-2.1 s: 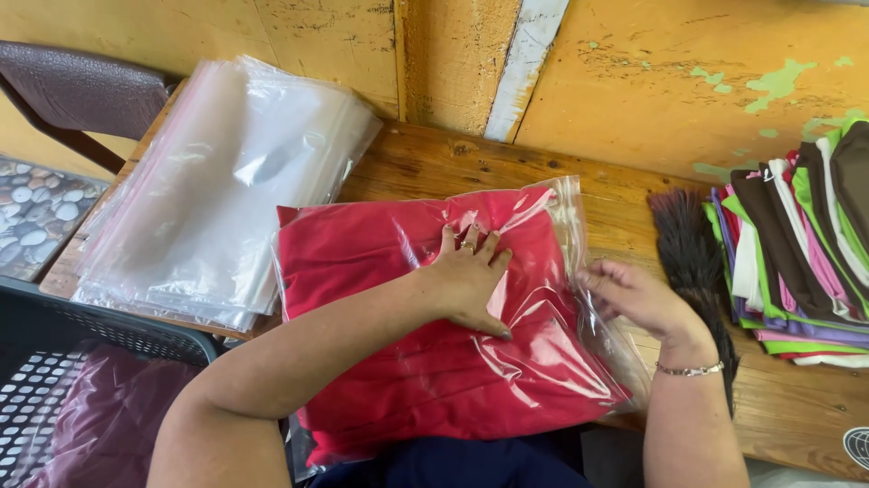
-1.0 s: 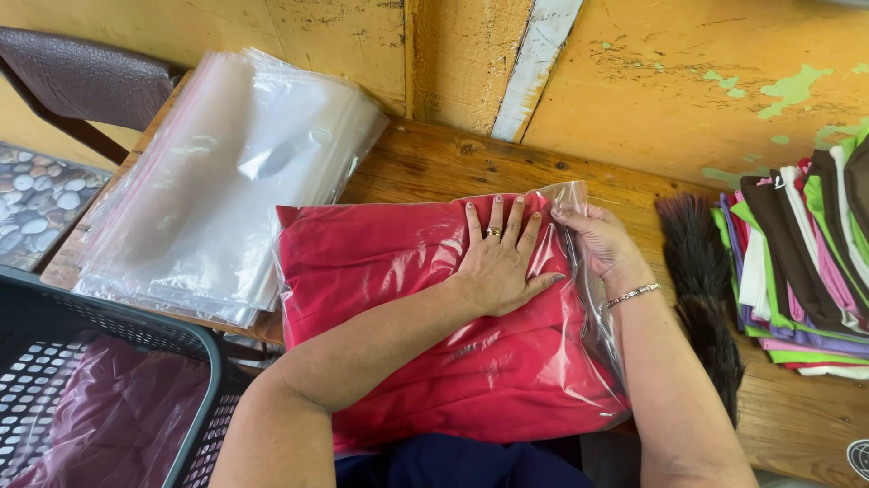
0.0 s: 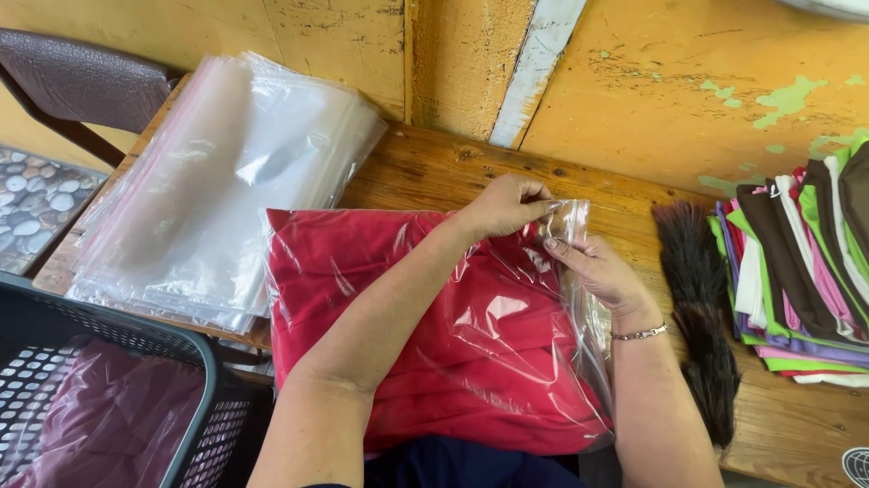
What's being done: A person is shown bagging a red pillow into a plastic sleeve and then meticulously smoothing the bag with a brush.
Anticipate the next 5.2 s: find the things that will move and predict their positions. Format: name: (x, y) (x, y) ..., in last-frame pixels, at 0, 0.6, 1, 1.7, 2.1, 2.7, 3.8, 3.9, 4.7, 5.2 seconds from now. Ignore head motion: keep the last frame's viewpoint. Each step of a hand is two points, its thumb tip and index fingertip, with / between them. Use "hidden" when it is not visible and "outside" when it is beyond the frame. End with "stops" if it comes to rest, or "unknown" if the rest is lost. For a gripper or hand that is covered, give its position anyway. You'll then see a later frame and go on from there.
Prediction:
left hand: (551, 210)/(555, 214) (554, 198)/(557, 196) (564, 202)/(567, 198) (562, 207)/(566, 208) (562, 209)/(566, 210) (563, 196)/(563, 200) (565, 220)/(569, 211) (567, 231)/(566, 215) (541, 210)/(545, 196) (537, 208)/(541, 195)
right hand: (553, 247)/(538, 248) (565, 238)/(572, 244) (568, 215)/(571, 211) (564, 218)/(564, 220) (570, 216)/(570, 219) (568, 230)/(569, 232) (563, 242)/(563, 243) (563, 238)/(564, 240) (562, 238)/(563, 245) (566, 247)/(564, 253)

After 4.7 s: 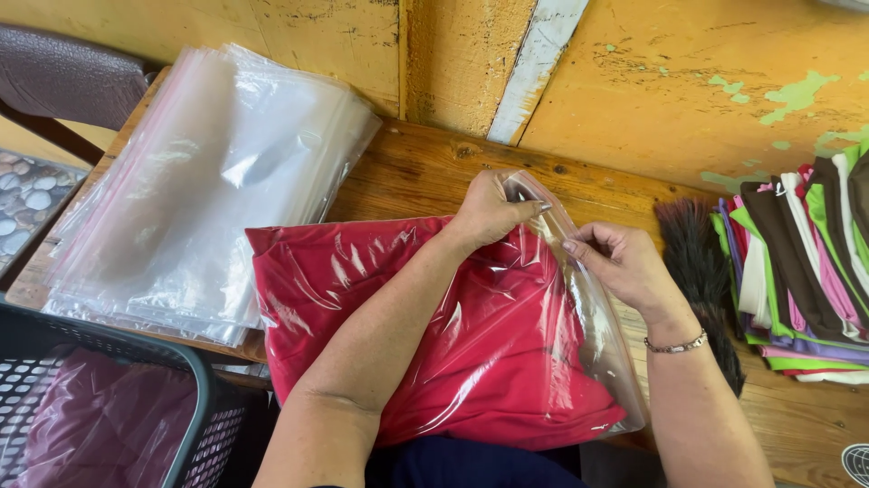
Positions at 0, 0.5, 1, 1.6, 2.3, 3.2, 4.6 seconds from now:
left hand: (542, 212)/(546, 198) (539, 211)/(543, 198) (537, 210)/(543, 196) (553, 235)/(556, 203) (540, 221)/(547, 192) (528, 212)/(530, 181) (520, 195)/(511, 165)
right hand: (565, 242)/(565, 249) (569, 251)/(566, 257) (560, 264)/(561, 262) (563, 242)/(561, 241) (566, 263)/(565, 268) (572, 272)/(571, 287) (604, 325)/(601, 345)

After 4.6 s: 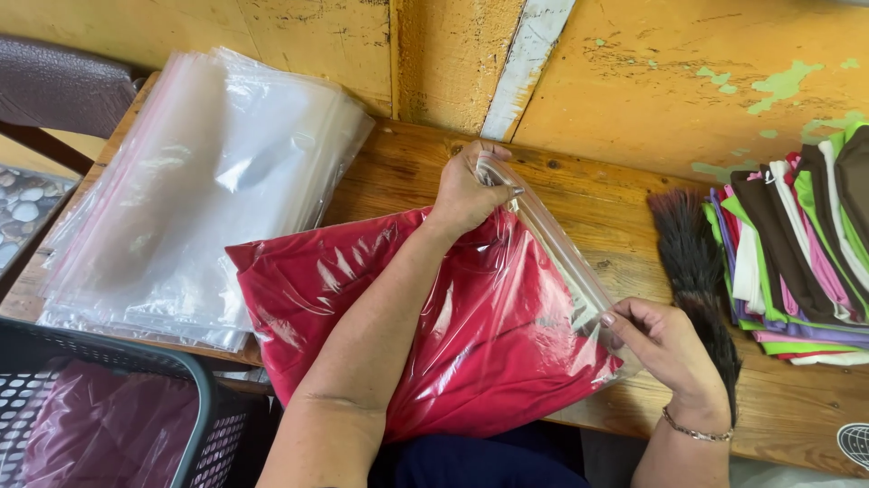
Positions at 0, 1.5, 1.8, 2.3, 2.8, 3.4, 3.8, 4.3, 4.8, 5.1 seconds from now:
red pillow in clear zip bag: (428, 323) (427, 321) (430, 317) (433, 317) (429, 318) (429, 318) (429, 318) (431, 318) (429, 307) (437, 289)
left hand: (519, 190)/(509, 161) (502, 181)/(490, 148) (500, 170)/(489, 149) (508, 152)/(510, 165) (516, 147)/(516, 162) (484, 138)/(484, 151) (477, 133)/(470, 156) (477, 132)/(485, 150) (499, 149)/(459, 104) (505, 172)/(479, 129)
right hand: (606, 316)/(604, 336) (637, 332)/(641, 361) (646, 343)/(644, 356) (633, 331)/(646, 303) (518, 177)/(519, 177) (573, 265)/(584, 278) (616, 345)/(632, 372) (640, 355)/(638, 379) (633, 306)/(674, 348) (626, 259)/(640, 277)

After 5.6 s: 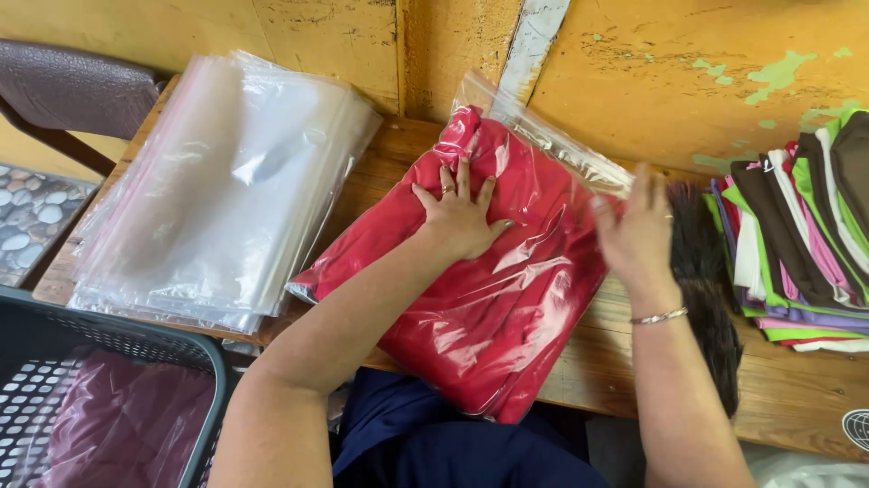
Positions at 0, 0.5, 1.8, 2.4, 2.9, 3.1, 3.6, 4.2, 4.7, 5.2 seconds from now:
red pillow in clear zip bag: (472, 255) (499, 268) (523, 255) (516, 266) (525, 262) (524, 261) (526, 259) stops
dark feather brush: (703, 285) (703, 285) (632, 222) (632, 214) (595, 223) (650, 240) (642, 243) (615, 241) (499, 267) (493, 264)
left hand: (505, 221)/(490, 181) (518, 246)/(482, 187) (530, 330)/(522, 258) (487, 344)/(487, 288) (489, 259)/(453, 206) (489, 254)/(458, 207) (481, 245)/(444, 190) (485, 250)/(448, 193) (480, 257)/(429, 189) (489, 251)/(441, 182)
right hand: (595, 201)/(645, 166) (631, 235)/(666, 213) (640, 244)/(648, 237) (638, 235)/(647, 225) (604, 243)/(605, 235) (648, 240)/(660, 240) (646, 247)/(651, 243) (616, 255)/(626, 249) (516, 294)/(514, 278) (515, 297)/(516, 276)

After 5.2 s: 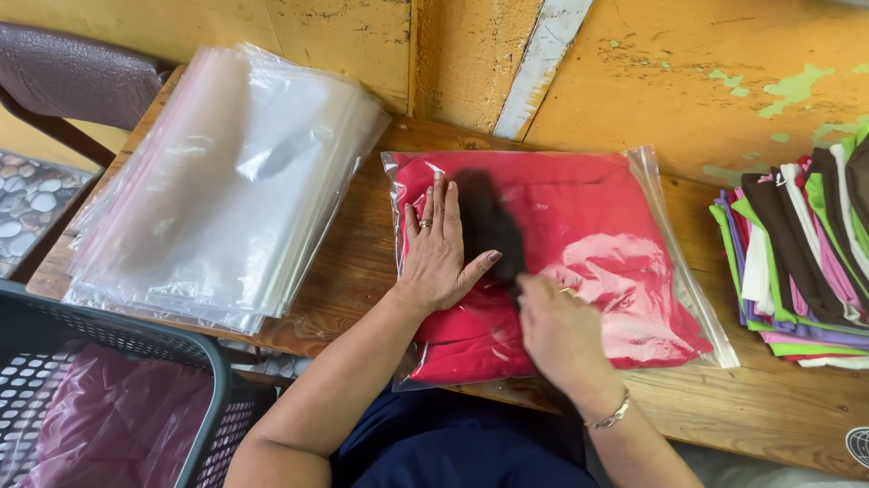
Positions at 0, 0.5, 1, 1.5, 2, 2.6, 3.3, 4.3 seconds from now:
red pillow in clear zip bag: (543, 264) (546, 263) (546, 265) (549, 262) (539, 265) (666, 149) (548, 271) (549, 269)
dark feather brush: (513, 274) (601, 243) (663, 241) (598, 261) (667, 229) (823, 229) (564, 272) (548, 256)
left hand: (501, 257)/(454, 184) (501, 251)/(457, 184) (508, 259)/(473, 198) (474, 250)/(464, 205) (454, 221)/(408, 199) (491, 193)/(487, 182) (547, 320)/(536, 266) (521, 356)/(515, 287)
right hand: (524, 304)/(526, 282) (602, 251)/(606, 238) (666, 254)/(672, 253) (603, 290)/(610, 279) (664, 231)/(662, 224) (838, 208)/(831, 170) (563, 275)/(574, 249) (562, 265)/(553, 230)

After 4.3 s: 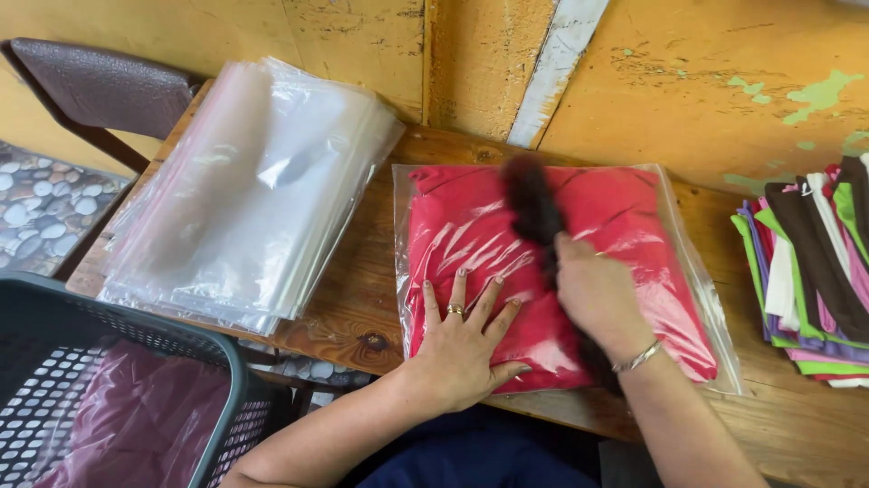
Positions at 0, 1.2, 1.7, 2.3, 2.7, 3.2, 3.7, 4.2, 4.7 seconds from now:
dark feather brush: (558, 264) (624, 270) (586, 280) (536, 281) (484, 319) (488, 332) (590, 286) (682, 297) (602, 251)
left hand: (527, 365)/(522, 296) (525, 361)/(523, 295) (521, 358)/(521, 293) (530, 352)/(520, 290) (520, 388)/(492, 284) (504, 387)/(482, 280) (537, 359)/(511, 278) (534, 346)/(508, 275) (530, 358)/(501, 269)
right hand: (572, 274)/(563, 238) (626, 271)/(634, 266) (598, 286)/(596, 267) (547, 289)/(539, 266) (491, 340)/(484, 318) (466, 348)/(469, 329) (583, 285)/(587, 271) (683, 288)/(693, 284) (603, 244)/(609, 237)

